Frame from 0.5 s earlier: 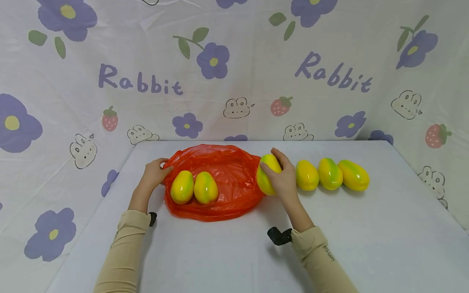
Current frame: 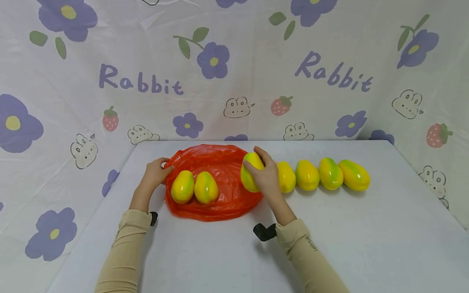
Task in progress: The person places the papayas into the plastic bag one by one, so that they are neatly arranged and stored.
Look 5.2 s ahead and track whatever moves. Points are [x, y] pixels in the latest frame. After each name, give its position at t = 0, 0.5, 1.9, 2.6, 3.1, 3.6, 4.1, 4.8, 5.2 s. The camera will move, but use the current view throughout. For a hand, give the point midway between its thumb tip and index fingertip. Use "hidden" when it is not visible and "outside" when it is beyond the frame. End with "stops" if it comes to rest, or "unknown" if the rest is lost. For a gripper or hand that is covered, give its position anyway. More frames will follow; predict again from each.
yellow papaya: [252, 172] [239, 174] [225, 185] stops
right hand: [253, 154] [240, 155] [227, 166] [228, 167] [228, 166] [228, 164] [233, 160] [252, 152] [267, 150]

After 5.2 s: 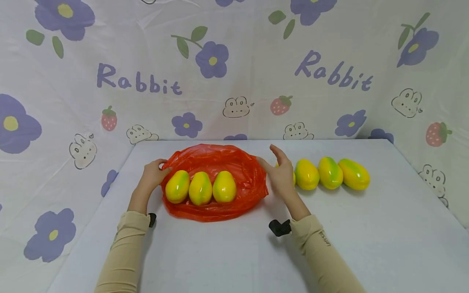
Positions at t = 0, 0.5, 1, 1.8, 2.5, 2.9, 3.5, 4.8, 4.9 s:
right hand: [266, 151] [285, 148] [299, 149] [328, 150] [348, 152] [357, 156] [352, 163] [355, 161] [354, 159]

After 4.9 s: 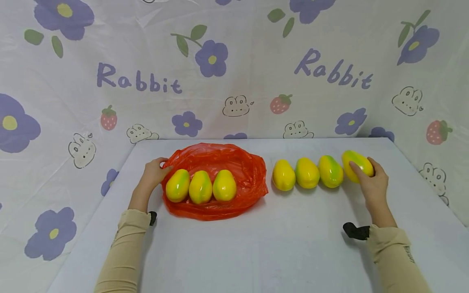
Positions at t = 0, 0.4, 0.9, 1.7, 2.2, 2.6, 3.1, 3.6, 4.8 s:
yellow papaya with green streak: [358, 166] [348, 157] [325, 152] [287, 154] [266, 158] [250, 163] [244, 171] [245, 177] [246, 183]
right hand: [354, 158] [345, 150] [324, 145] [287, 147] [268, 152] [253, 157] [247, 163] [249, 168] [254, 175]

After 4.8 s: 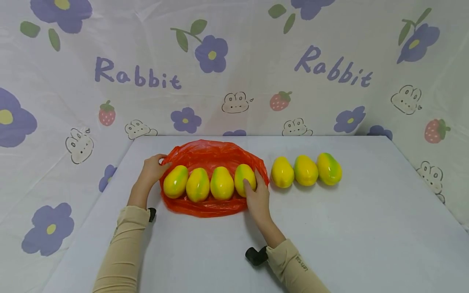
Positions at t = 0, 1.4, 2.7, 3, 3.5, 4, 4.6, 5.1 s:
right hand: [253, 172] [271, 156] [326, 154] [333, 156] [331, 159] stops

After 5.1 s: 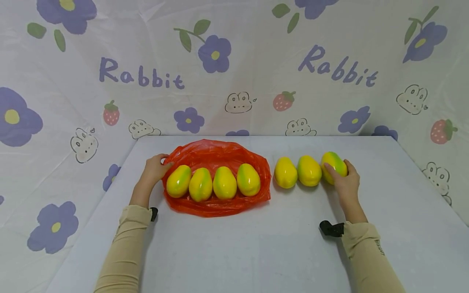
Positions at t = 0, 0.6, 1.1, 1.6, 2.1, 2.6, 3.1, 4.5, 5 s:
yellow papaya with green patch: [334, 168] [334, 162] [330, 156] [322, 149] [308, 147] [292, 146] [272, 147] [224, 150] [212, 152]
right hand: [332, 159] [332, 154] [328, 149] [321, 144] [308, 141] [292, 140] [274, 141] [229, 142] [217, 146]

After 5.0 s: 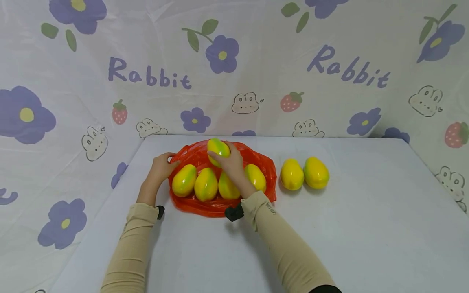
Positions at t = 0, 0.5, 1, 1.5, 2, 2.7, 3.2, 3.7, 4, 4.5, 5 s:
yellow papaya with green patch: [218, 152] [212, 154] [210, 154] [205, 156] [202, 159] stops
right hand: [223, 146] [218, 147] [216, 147] [212, 148] [212, 152] [212, 155] [211, 150] [219, 145] [226, 144] [240, 143] [261, 144]

